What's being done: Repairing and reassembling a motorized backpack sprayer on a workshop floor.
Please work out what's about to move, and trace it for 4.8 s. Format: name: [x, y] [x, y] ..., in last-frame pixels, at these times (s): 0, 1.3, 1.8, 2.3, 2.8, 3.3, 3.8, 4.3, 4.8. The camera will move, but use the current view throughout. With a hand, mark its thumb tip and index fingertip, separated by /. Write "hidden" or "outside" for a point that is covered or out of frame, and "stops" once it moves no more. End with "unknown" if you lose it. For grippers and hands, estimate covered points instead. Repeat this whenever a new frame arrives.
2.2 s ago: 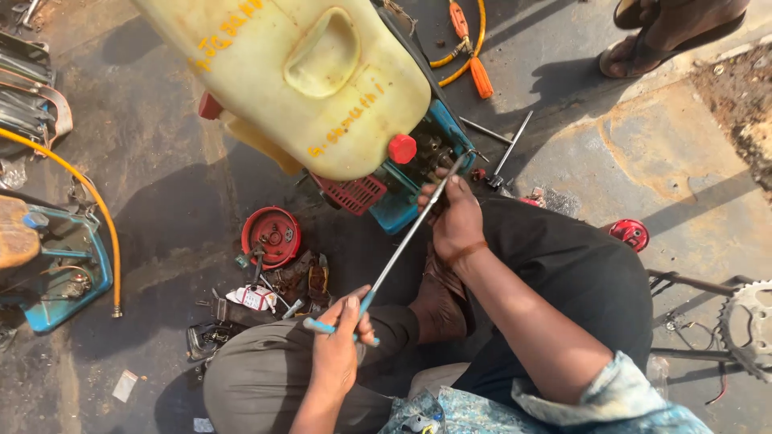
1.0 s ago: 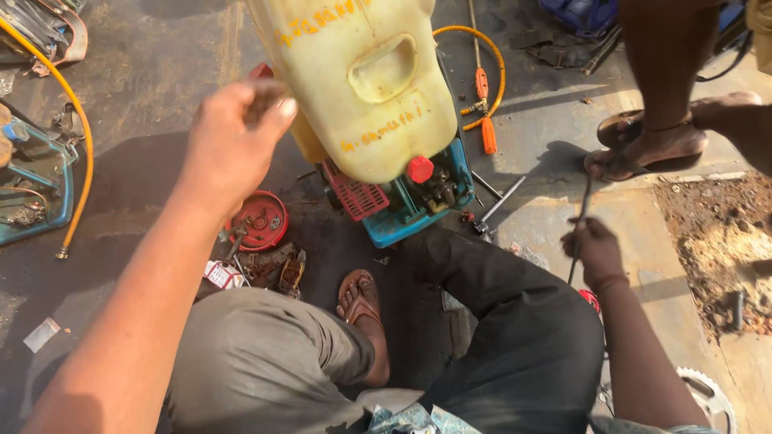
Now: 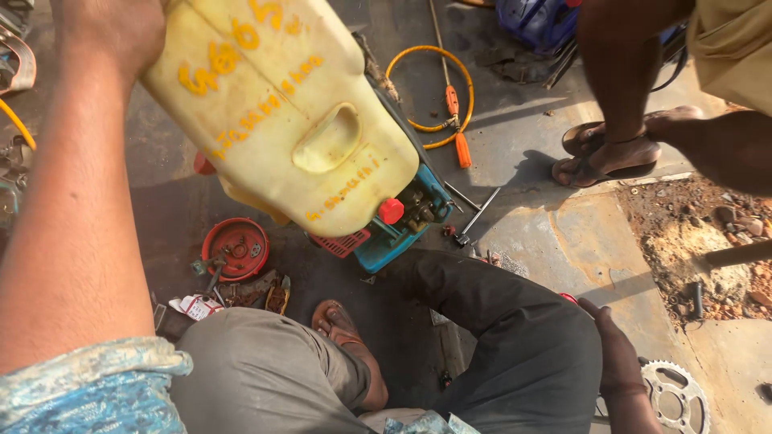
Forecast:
backpack sprayer with yellow tank: [302, 127] [348, 136] [379, 95] [394, 113] [412, 106] [390, 116] [398, 112] [394, 111] [388, 108]
left hand: [153, 2]/outside [457, 60]/[426, 62] unknown
right hand: [599, 305]/[571, 301] [542, 217]/[530, 201] [319, 118]/[374, 40] [409, 55]/outside outside [436, 101]/[447, 80] [354, 276]/[368, 269] [409, 236]/[408, 243] [402, 213]/[406, 212]

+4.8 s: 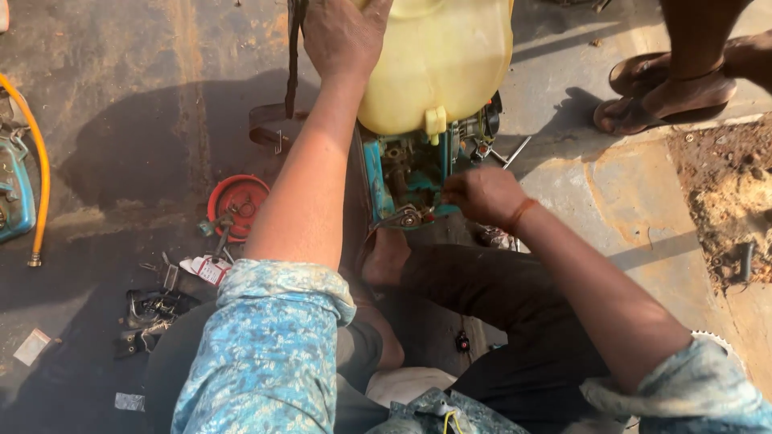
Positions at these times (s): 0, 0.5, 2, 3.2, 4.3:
backpack sprayer with yellow tank: [425, 78] [431, 88] [444, 91] stops
metal valve tube with teal cap: [221, 235] [221, 235] [221, 235] [404, 227] [423, 206]
left hand: outside outside/[350, 3] [238, 182]/[219, 170] [403, 210]/[377, 203] [418, 230]/[403, 204]
right hand: [443, 200]/[448, 198] [447, 226]/[446, 217] [561, 265]/[568, 256] [400, 293]/[400, 240] [419, 205]/[428, 195]

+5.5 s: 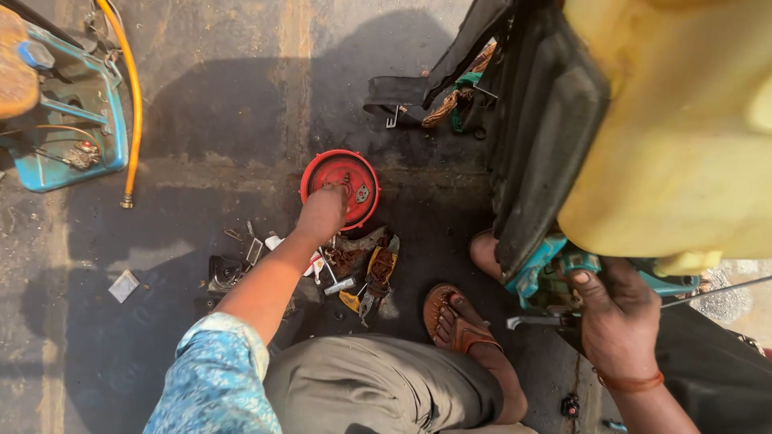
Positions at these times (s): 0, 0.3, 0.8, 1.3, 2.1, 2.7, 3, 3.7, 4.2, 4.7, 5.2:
metal valve tube with teal cap: [581, 268] [578, 265] [575, 266] [571, 272] [577, 281] [575, 279] [565, 271] stops
small metal bolt: hidden hidden [391, 210] [564, 282] [558, 282] hidden hidden hidden hidden hidden hidden
left hand: [345, 213]/[342, 204] [345, 181]/[345, 173] [394, 212]/[400, 203] [564, 283]/[562, 284] [564, 279]/[546, 270] [564, 281]/[557, 254] [558, 278]/[552, 254] [557, 279]/[552, 253] [557, 276]/[553, 252] [560, 278]/[560, 252] [557, 276]/[554, 248]
right hand: [577, 271]/[584, 243] [582, 270]/[592, 239] [566, 266]/[576, 241] [558, 268]/[575, 263] [557, 282]/[557, 274] [592, 268]/[579, 264] [562, 233]/[560, 224] [565, 232]/[564, 222] stops

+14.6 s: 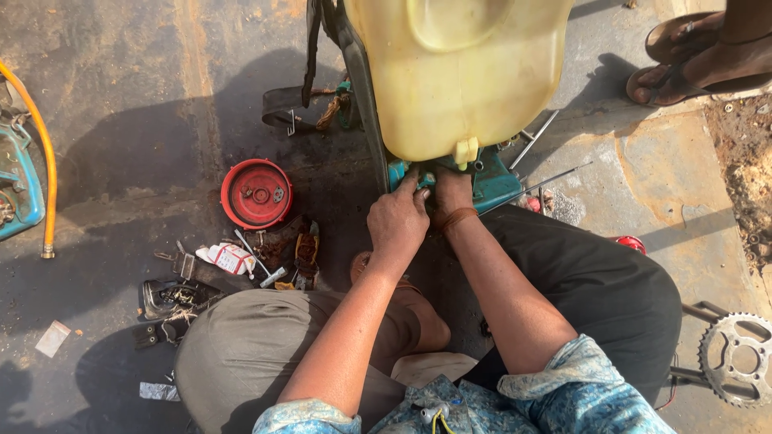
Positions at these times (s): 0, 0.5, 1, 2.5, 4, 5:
left hand: [424, 191]/[415, 171] [424, 190]/[416, 169] [423, 191]/[416, 168] [399, 199]/[402, 183] [397, 185]/[396, 176] [396, 179]/[393, 172]
right hand: [433, 162]/[432, 155] [432, 162]/[431, 157] [432, 161]/[430, 155] [433, 191]/[425, 169] [429, 189]/[420, 170] [427, 186]/[420, 167]

